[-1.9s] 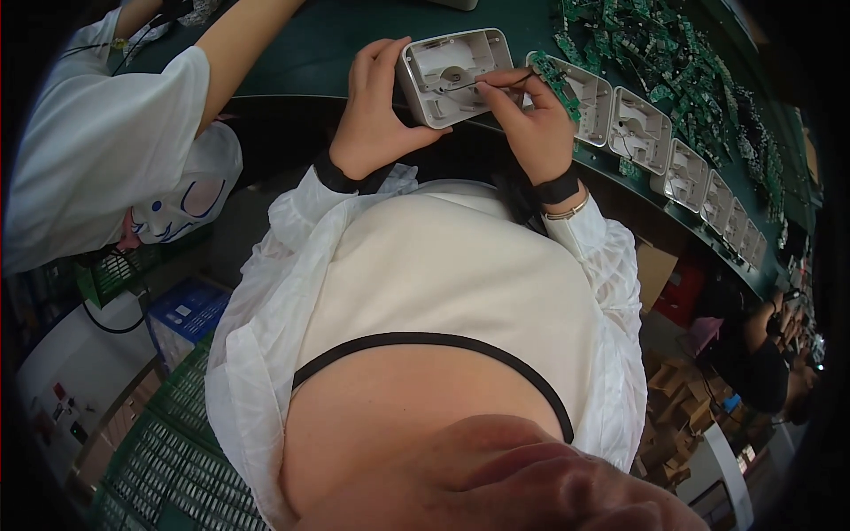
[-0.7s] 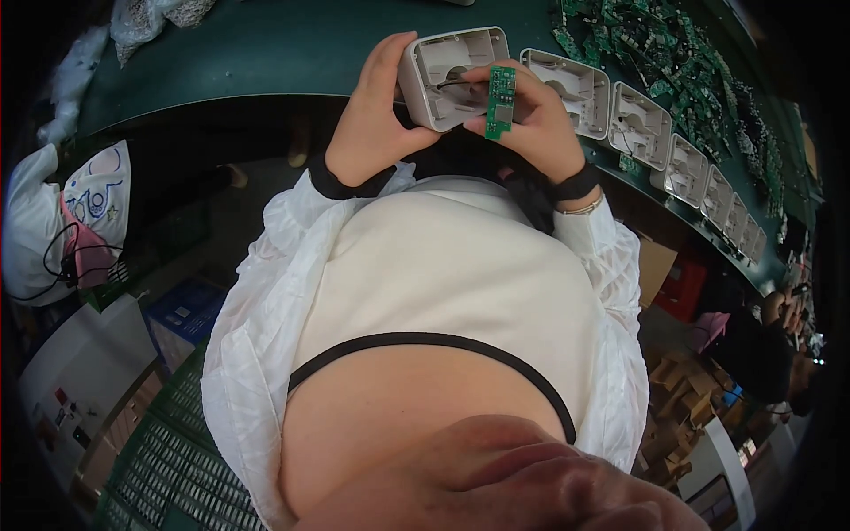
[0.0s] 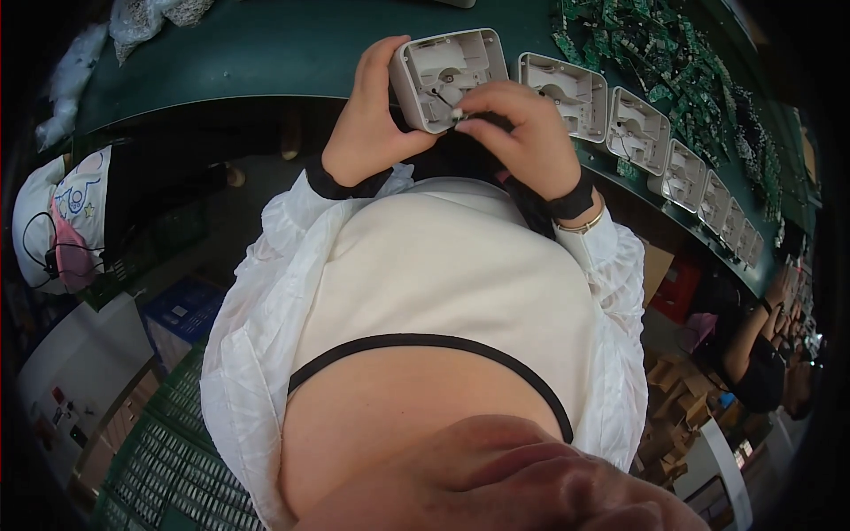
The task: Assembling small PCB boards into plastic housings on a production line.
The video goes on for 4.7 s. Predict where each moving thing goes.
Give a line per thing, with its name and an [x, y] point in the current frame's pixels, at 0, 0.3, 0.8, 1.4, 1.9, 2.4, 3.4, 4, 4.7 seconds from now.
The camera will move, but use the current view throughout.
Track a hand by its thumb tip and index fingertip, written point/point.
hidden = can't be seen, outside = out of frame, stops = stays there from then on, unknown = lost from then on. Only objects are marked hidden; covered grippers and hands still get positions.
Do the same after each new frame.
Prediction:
white plastic housing: [449, 80] [445, 86] [450, 84] [474, 68] [495, 70] [541, 85] [708, 197] [727, 197] [727, 197]
white plastic housing: [564, 96] [564, 96] [564, 96] [564, 96] [559, 100] [577, 117] [705, 203] hidden hidden
white plastic housing: [639, 131] [639, 131] [639, 131] [639, 131] [631, 131] [641, 150] [723, 220] hidden hidden
white plastic housing: [681, 174] [681, 174] [681, 174] [681, 174] [685, 174] [684, 186] [734, 235] hidden hidden
green circuit board with wire: [460, 118] [455, 143] [445, 145] [424, 120] [450, 118] [486, 123] [681, 215] hidden hidden
green circuit board with wire: hidden hidden hidden [567, 144] [572, 142] [587, 156] [700, 229] hidden hidden
green circuit board with wire: [627, 169] [627, 169] [627, 169] [627, 169] [622, 171] [626, 184] [712, 240] hidden hidden
left hand: [432, 127]/[406, 40] [434, 136]/[406, 45] [432, 139]/[412, 48] [410, 110]/[414, 32] [415, 100]/[438, 29] [451, 97]/[486, 49] [671, 211]/[682, 170] [660, 210]/[673, 194] outside
right hand: [471, 123]/[461, 103] [468, 153]/[461, 135] [457, 142]/[459, 129] [432, 113]/[438, 106] [654, 146]/[669, 154] [663, 174]/[671, 172] [728, 233]/[729, 233] [726, 193]/[730, 184] [690, 145]/[688, 144]

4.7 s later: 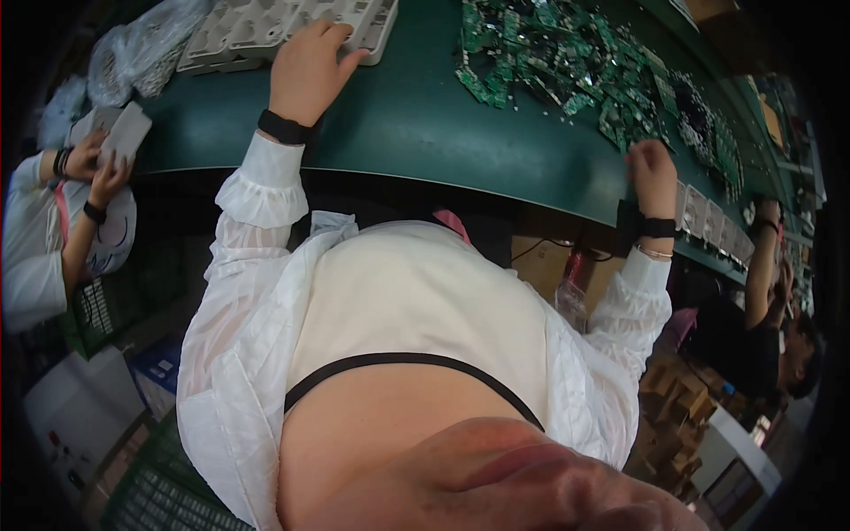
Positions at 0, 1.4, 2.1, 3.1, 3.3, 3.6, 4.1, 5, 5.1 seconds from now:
white plastic housing: [351, 27] [460, 139] [467, 152] [467, 149] [467, 149] [464, 153] [463, 156] [464, 152] [468, 150]
green circuit board with wire: hidden [545, 158] [530, 175] [512, 177] [514, 172] [517, 167] [461, 199] stops
left hand: [360, 51]/[351, 29] [424, 174]/[429, 94] [439, 188]/[445, 101] [428, 179]/[441, 101] [430, 181]/[440, 98] [439, 178]/[437, 110] [437, 190]/[444, 105] [437, 197]/[437, 114] [435, 195]/[439, 111]
right hand: [632, 148]/[631, 147] [480, 160]/[482, 153] [471, 166]/[470, 159] [551, 178]/[548, 163] [520, 172]/[527, 155] [509, 176]/[524, 152] [468, 210]/[468, 195] [463, 198]/[465, 186] [465, 196]/[468, 184]

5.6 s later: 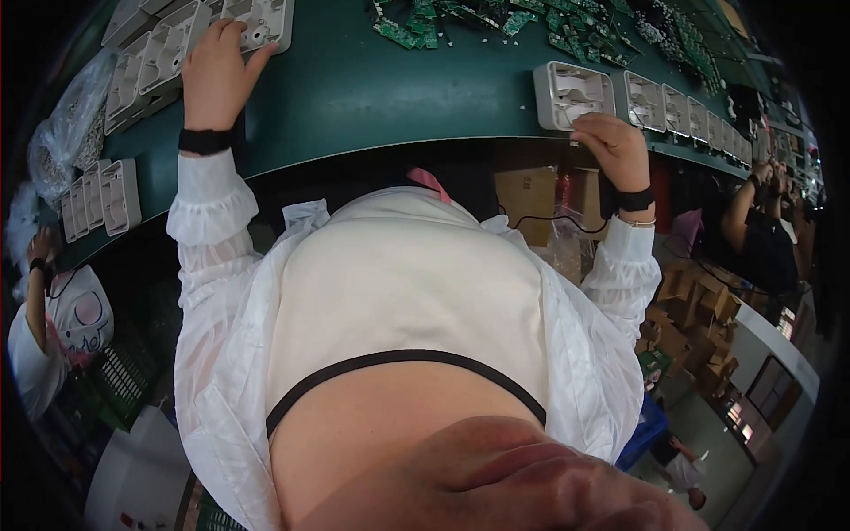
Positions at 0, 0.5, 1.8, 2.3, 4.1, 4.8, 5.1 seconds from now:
white plastic housing: [575, 97] [592, 87] stops
white plastic housing: [258, 21] [259, 22] [354, 91] [351, 94] [353, 92] [349, 102] [359, 100]
green circuit board with wire: [575, 141] [594, 125] stops
green circuit board with wire: hidden hidden outside outside [421, 81] [371, 151] [376, 154]
left hand: [265, 43]/[244, 19] [284, 43]/[271, 29] [340, 150]/[327, 109] [351, 136]/[302, 65] [354, 145]/[315, 57] [354, 155]/[295, 87] [356, 152]/[313, 72]
right hand: [578, 135]/[578, 125] [600, 115]/[599, 102] outside outside [434, 86]/[435, 63] [393, 159]/[384, 146] [384, 147]/[381, 126]

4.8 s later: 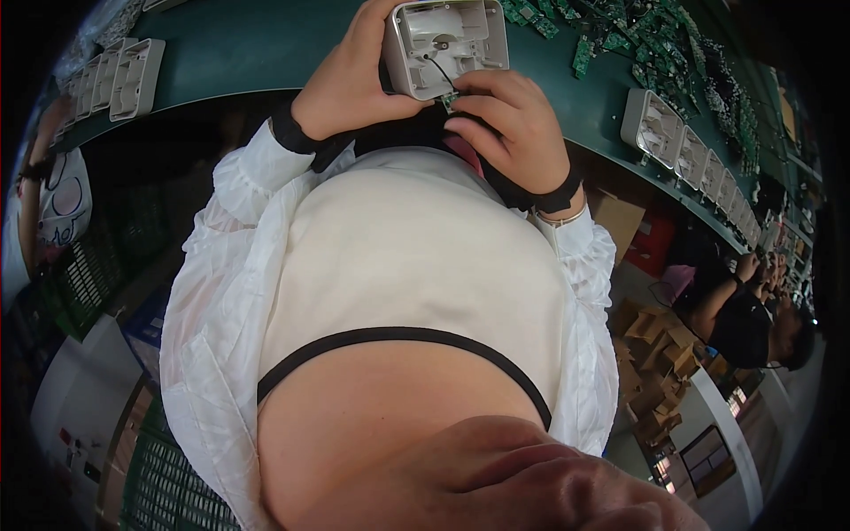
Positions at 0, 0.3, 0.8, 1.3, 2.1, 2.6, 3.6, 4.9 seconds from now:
white plastic housing: [448, 45] [453, 48] [542, 98] [589, 114] [605, 86] stops
white plastic housing: hidden hidden hidden hidden hidden hidden outside [427, 35]
green circuit board with wire: [449, 101] [449, 106] [526, 152] [574, 157] [591, 139] [601, 127] stops
green circuit board with wire: hidden hidden hidden [617, 44] [483, 119] [384, 58] [577, 51] [511, 67]
left hand: [425, 99]/[404, 6] [429, 97]/[418, 2] [497, 123]/[528, 43] [609, 37]/[621, 35] [486, 94]/[503, 83] [402, 57]/[415, 52] [347, 45]/[342, 30] [394, 95]/outside
right hand: [462, 117]/[461, 102] [455, 103]/[460, 81] [534, 151]/[533, 139] [581, 156]/[580, 147] [563, 74]/[553, 52] [460, 63]/[454, 49] [611, 70]/[609, 56] [436, 61]/[430, 51]

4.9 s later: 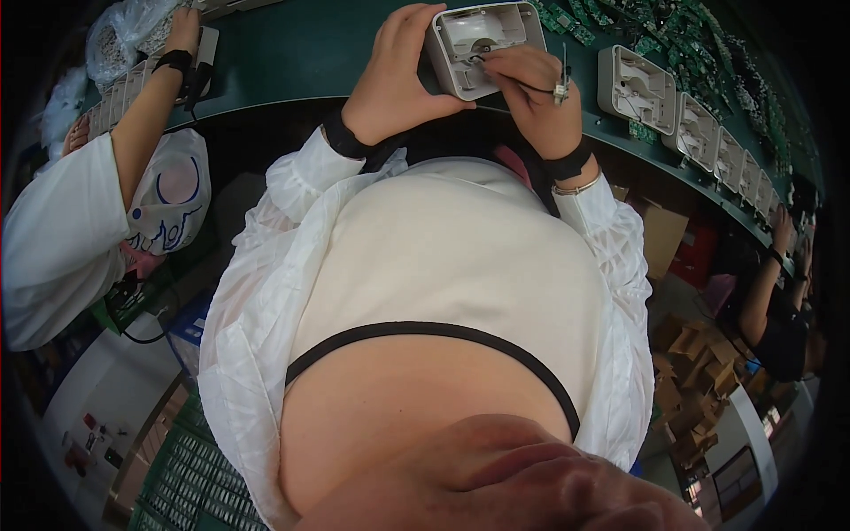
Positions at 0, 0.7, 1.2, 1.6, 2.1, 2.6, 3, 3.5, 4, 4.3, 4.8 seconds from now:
white plastic housing: [487, 48] [497, 50] [502, 49] [500, 53] [497, 50] [496, 50] [544, 68] [572, 70] stops
white plastic housing: hidden hidden hidden hidden hidden hidden outside outside outside [429, 28] [441, 48]
green circuit board with wire: [563, 77] [553, 52] [556, 47] [502, 91] [491, 105] [487, 106] [520, 116] [547, 108] [559, 114] stops
left hand: [460, 103]/[428, 4] [471, 96]/[459, 3] [476, 96]/outside [479, 92]/[467, 8] [475, 97]/[459, 9] [471, 101]/[453, 15] [386, 4]/outside outside [377, 27]/[373, 17] [413, 82]/[412, 71] [422, 105]/[427, 78]
right hand: [496, 72]/[491, 63] [525, 79]/[525, 66] [555, 58]/[562, 39] [504, 97]/[506, 70] [499, 119]/[501, 105] [491, 93]/[492, 81] [523, 111]/[526, 105] [551, 108]/[554, 93] [625, 19]/[623, 11] outside [677, 1]/outside

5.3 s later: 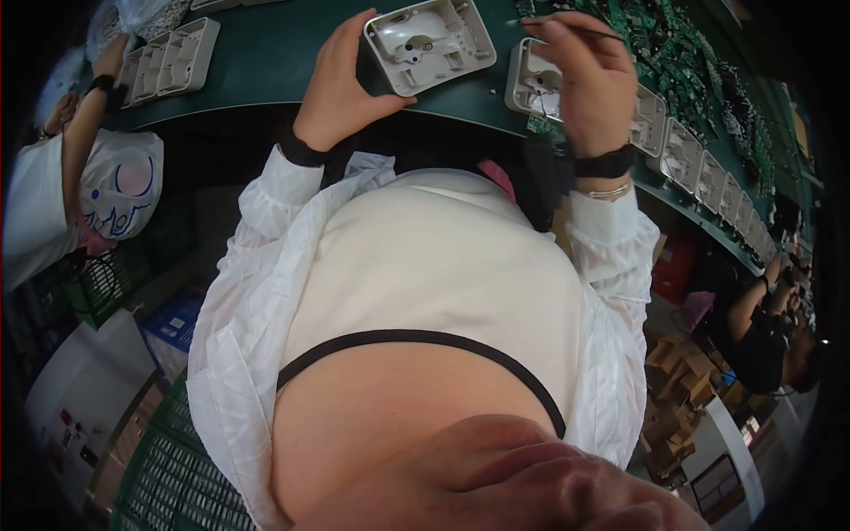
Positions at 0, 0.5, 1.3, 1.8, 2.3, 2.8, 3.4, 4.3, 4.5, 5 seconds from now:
white plastic housing: [430, 44] [428, 53] [432, 60] [433, 59] [430, 54] [434, 52] [444, 62] [468, 69] stops
white plastic housing: hidden hidden hidden hidden hidden hidden hidden outside outside [365, 19]
green circuit board with wire: [624, 46] [496, 35] [454, 39] [463, 40] [450, 99] [438, 104] [421, 108] [455, 111] stops
left hand: [408, 96]/[379, 12] [420, 108]/[375, 28] [424, 115]/[394, 28] [403, 107]/[381, 28] [411, 113]/[377, 13] [407, 110]/[385, 27] [388, 84]/[377, 6] outside [302, 21]/[293, 12] [352, 67]/[345, 61]
right hand: [568, 24]/[557, 9] [443, 66]/[442, 57] [452, 76]/[446, 62] [481, 55]/[474, 35] [458, 106]/[448, 88] [444, 102]/[440, 89] [442, 100]/[435, 97] [623, 68]/[618, 55] [630, 62]/[623, 51] [653, 45]/[648, 39]

